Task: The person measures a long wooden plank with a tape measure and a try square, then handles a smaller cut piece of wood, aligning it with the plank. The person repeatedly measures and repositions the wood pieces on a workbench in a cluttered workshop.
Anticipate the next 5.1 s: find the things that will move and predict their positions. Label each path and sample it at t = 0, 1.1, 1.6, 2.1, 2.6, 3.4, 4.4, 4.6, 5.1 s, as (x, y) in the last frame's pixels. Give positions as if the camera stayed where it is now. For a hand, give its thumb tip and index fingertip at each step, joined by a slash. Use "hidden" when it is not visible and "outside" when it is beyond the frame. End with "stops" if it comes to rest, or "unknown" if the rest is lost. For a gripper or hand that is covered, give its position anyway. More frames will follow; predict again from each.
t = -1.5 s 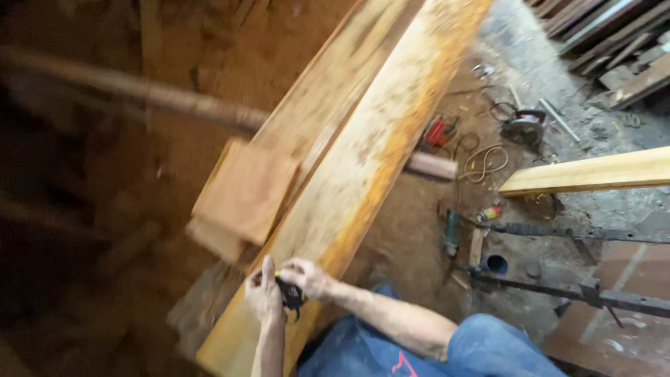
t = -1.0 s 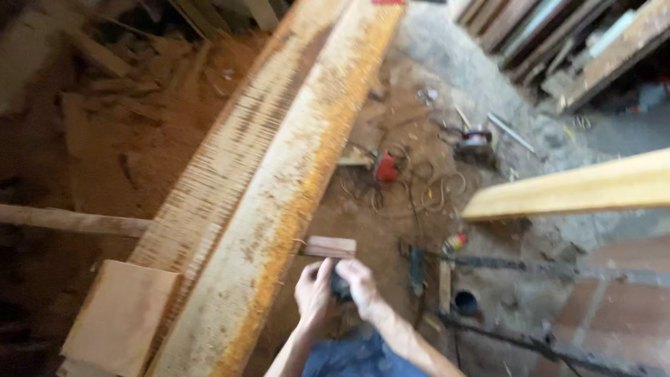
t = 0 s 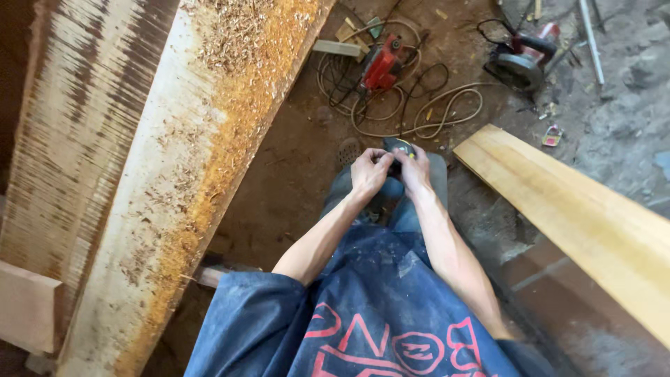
black and yellow tape measure: (399, 150) (342, 84) stops
try square with red handle and steel blade: outside outside outside outside (254, 66) (222, 263) (239, 99) outside outside
left hand: (389, 156)/(384, 157) (409, 92)/(401, 94) (410, 24)/(393, 32) (341, 16)/(345, 23) (227, 197)/(220, 194) (233, 281)/(225, 300) (233, 128)/(225, 130) (280, 105)/(271, 103) (333, 39)/(317, 32)
right hand: (396, 151)/(404, 144) outside outside (386, 15)/(382, 2) (294, 93)/(287, 92) (253, 246)/(236, 257) (298, 87)/(297, 86) outside outside

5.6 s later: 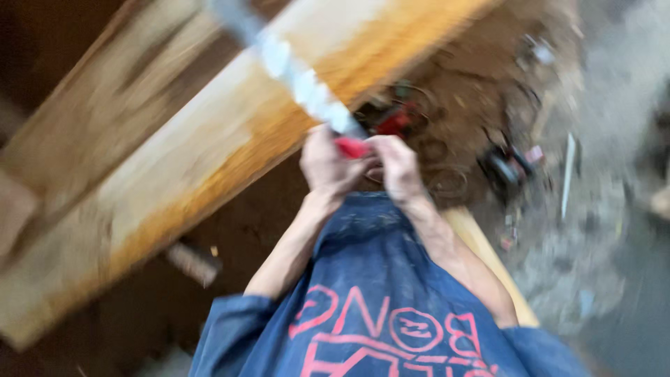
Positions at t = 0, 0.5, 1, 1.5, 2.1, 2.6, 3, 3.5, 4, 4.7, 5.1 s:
try square with red handle and steel blade: (309, 92) (276, 85) stops
left hand: (369, 153)/(338, 139) (268, 185)/(240, 162) (285, 206)/(286, 215) (327, 188)/(322, 171) (465, 184)/(457, 191) (416, 206)/(425, 205) (446, 168)/(452, 169) (621, 57)/(638, 61) outside outside outside
right hand: (382, 143)/(370, 143) (312, 100)/(311, 105) (339, 128)/(353, 146) (430, 175)/(428, 173) (558, 181)/(552, 189) (532, 171)/(528, 169) (539, 161)/(537, 156) (620, 135)/(619, 133) outside outside outside

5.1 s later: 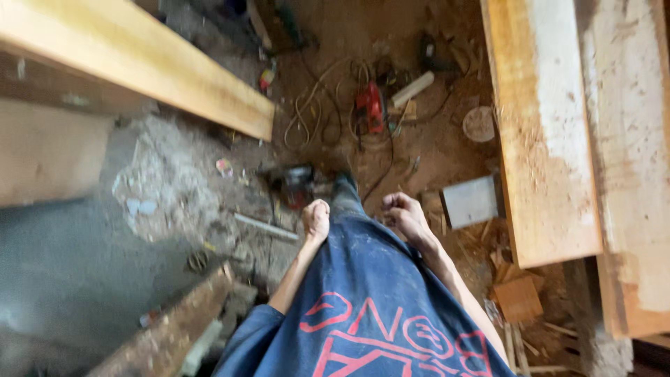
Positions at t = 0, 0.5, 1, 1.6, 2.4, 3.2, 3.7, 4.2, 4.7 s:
left hand: (322, 207)/(327, 213) (293, 55)/(299, 67) (265, 34)/(267, 35) outside outside outside outside outside outside
right hand: (388, 209)/(385, 202) (426, 77)/(425, 71) outside outside outside outside outside outside (338, 4)/(335, 6)

